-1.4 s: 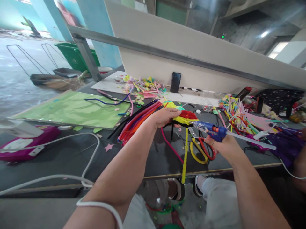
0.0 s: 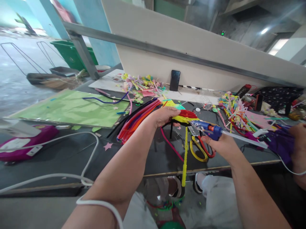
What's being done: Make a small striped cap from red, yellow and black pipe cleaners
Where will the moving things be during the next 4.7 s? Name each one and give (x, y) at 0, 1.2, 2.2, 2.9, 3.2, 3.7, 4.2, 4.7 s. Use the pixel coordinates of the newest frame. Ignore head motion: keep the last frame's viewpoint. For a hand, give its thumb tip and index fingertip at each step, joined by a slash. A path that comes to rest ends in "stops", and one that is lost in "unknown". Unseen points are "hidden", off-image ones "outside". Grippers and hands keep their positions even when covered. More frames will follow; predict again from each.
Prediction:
red, yellow and black pipe cleaner cap: (186, 117) (186, 121) (188, 122) (187, 125) stops
blue hot glue gun: (209, 129) (210, 128) (216, 129) (213, 129) (208, 131) (214, 129) (214, 128) (211, 129)
left hand: (184, 112)/(185, 116) (186, 117)/(187, 119) (186, 116)/(189, 119) (189, 120)/(189, 123) (190, 122)/(189, 124) (186, 118)/(185, 119) stops
right hand: (201, 136)/(202, 134) (201, 136)/(204, 141) (206, 137)/(210, 140) (205, 137)/(209, 141) (203, 139)/(204, 139) (206, 137)/(208, 139) (206, 135)/(209, 140) (205, 137)/(208, 142)

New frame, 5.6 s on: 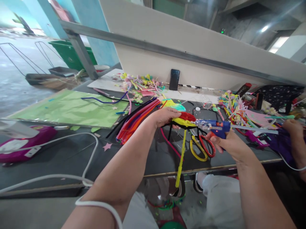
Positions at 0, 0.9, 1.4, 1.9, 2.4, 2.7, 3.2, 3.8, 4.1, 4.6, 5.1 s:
red, yellow and black pipe cleaner cap: (185, 120) (185, 119) (186, 120) (184, 120) (184, 120) (184, 118) (183, 116) (191, 127) (195, 131) stops
blue hot glue gun: (216, 127) (213, 127) (213, 127) (208, 128) (211, 127) (215, 125) (219, 130) (226, 140) stops
left hand: (184, 115)/(184, 118) (183, 115)/(185, 116) (183, 115)/(184, 117) (183, 116)/(184, 118) (182, 115)/(184, 117) (181, 114)/(184, 115) (179, 113)/(181, 113) (188, 120)/(190, 122) (192, 124)/(195, 126) (194, 126)/(196, 128) (193, 130)/(193, 123)
right hand: (208, 137)/(209, 137) (208, 134)/(216, 147) (208, 134)/(216, 148) (203, 136)/(210, 147) (207, 135)/(209, 143) (213, 132)/(212, 137) (222, 137)/(223, 127) (219, 129)/(218, 125) (201, 138)/(205, 127) stops

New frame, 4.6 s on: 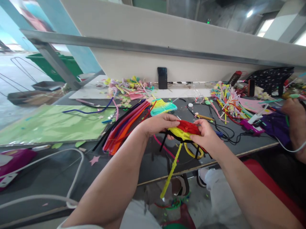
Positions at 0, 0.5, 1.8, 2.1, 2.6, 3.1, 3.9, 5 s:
left hand: (182, 125)/(185, 126) (182, 129)/(183, 121) (181, 132)/(184, 119) (181, 134)/(185, 120) (181, 136)/(186, 119) (181, 135)/(185, 119) (181, 133)/(186, 119) (183, 135)/(185, 118)

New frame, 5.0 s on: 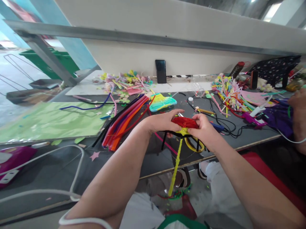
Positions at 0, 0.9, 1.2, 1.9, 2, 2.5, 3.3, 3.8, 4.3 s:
left hand: (182, 129)/(185, 112) (181, 119)/(177, 120) (181, 119)/(177, 120) (182, 122)/(180, 121) (182, 125)/(181, 121) (182, 128)/(183, 122) stops

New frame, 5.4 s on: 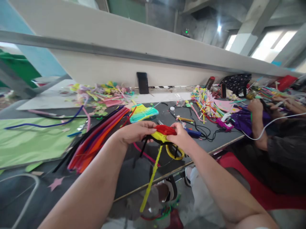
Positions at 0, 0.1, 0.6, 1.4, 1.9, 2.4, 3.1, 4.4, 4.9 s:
red, yellow and black pipe cleaner cap: (164, 134) (163, 134) (160, 130) (161, 138) (161, 145) (160, 144) (158, 145) (161, 148) (162, 152)
yellow-handled craft tool: (185, 120) (185, 120) (185, 120) (180, 118) (164, 127) (179, 119) (173, 138) (166, 139) (167, 135)
left hand: (159, 131)/(160, 131) (158, 131)/(160, 131) (154, 125)/(154, 127) (156, 126)/(159, 131) (158, 129)/(161, 135) (157, 134)/(158, 137) (159, 139)/(160, 139) (160, 141)/(163, 141) (160, 144)/(163, 144)
right hand: (166, 137)/(170, 128) (165, 137)/(169, 127) (189, 118)/(188, 116) (181, 121)/(180, 121) (167, 128)/(164, 129) (181, 118)/(179, 116) (171, 140)/(169, 139) (163, 139)/(165, 141) (167, 132)/(167, 134)

